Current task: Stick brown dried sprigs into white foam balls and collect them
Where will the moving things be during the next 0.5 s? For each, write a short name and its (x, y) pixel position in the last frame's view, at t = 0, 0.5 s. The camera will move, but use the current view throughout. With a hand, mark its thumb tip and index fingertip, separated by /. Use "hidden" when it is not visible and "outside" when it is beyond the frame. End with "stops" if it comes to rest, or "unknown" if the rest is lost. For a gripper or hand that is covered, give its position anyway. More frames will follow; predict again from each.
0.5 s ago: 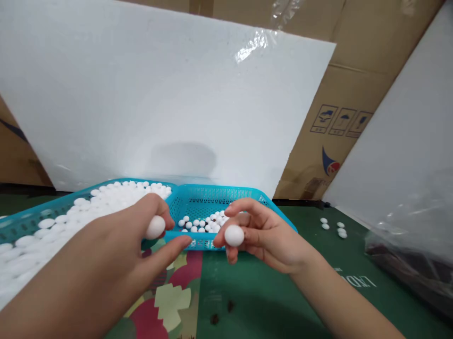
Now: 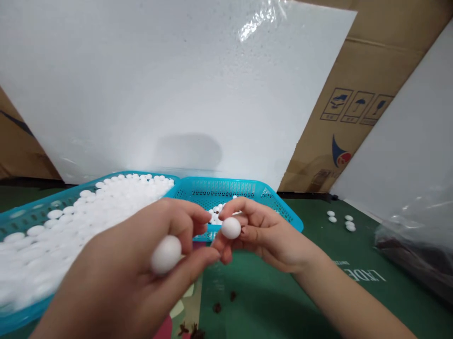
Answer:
white foam ball: (231, 228) (234, 262)
right hand: (236, 228)/(226, 220) (234, 255)/(242, 271)

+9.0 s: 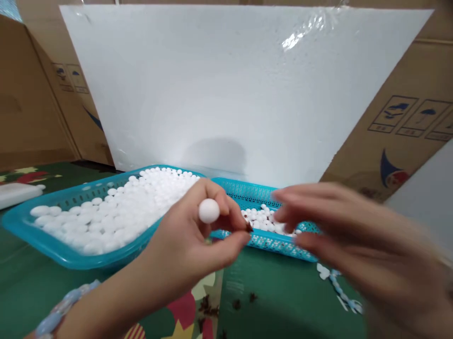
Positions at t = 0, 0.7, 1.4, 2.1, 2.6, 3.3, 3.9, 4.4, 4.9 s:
white foam ball: (209, 211) (209, 204) (255, 232) (245, 241) (246, 234) (246, 236) (246, 232) (256, 225) (250, 225)
brown dried sprig: (249, 227) hidden hidden hidden hidden hidden hidden (269, 223) (268, 223)
left hand: (238, 233)/(225, 221) (213, 194)/(223, 213) (257, 240)/(262, 215) (245, 234)/(236, 209) (267, 260)/(251, 230) (270, 262)/(256, 240) (265, 254)/(256, 233) (256, 228)/(263, 232) (246, 234)/(251, 235)

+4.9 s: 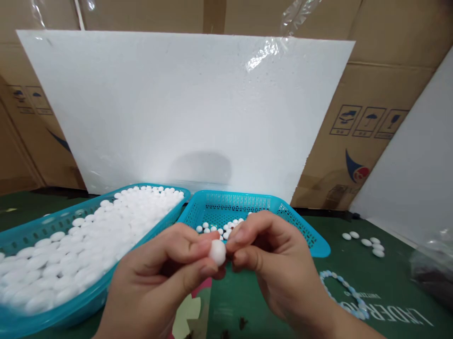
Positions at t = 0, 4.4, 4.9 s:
left hand: (214, 263)/(217, 265) (89, 255)/(97, 245) (105, 235)/(109, 209)

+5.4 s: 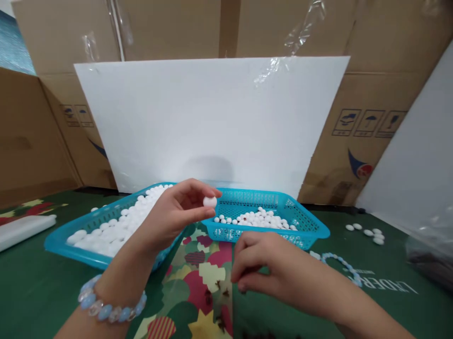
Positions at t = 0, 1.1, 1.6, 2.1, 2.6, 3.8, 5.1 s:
white foam ball: (210, 202) (248, 225) (249, 233) (255, 229) (256, 234) (264, 248) (263, 242)
brown star-shaped dried sprig: hidden (266, 237) (270, 247) (272, 242) (274, 248) (283, 258) (274, 247)
left hand: (216, 210)/(213, 201) (247, 237)/(252, 219) (244, 242)/(253, 237) (251, 245)/(260, 237) (251, 248)/(267, 233) (260, 263)/(281, 257) unknown
right hand: (239, 279)/(230, 290) (265, 240)/(286, 217) (270, 250)/(287, 237) (273, 252)/(291, 241) (276, 251)/(291, 237) (283, 261)/(305, 260) (275, 236)/(289, 242)

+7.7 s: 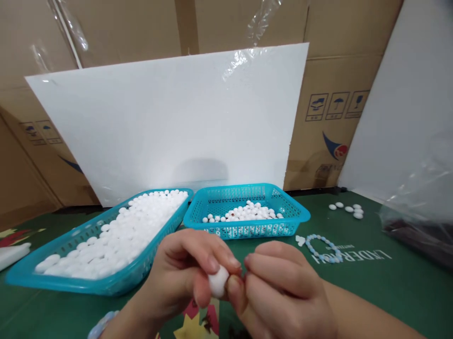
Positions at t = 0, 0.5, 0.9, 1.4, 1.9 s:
white foam ball: (219, 281) (219, 269) (221, 234) (227, 261) hidden
left hand: (208, 299)/(213, 267) (216, 264)/(213, 256) (220, 243)/(215, 230) unknown

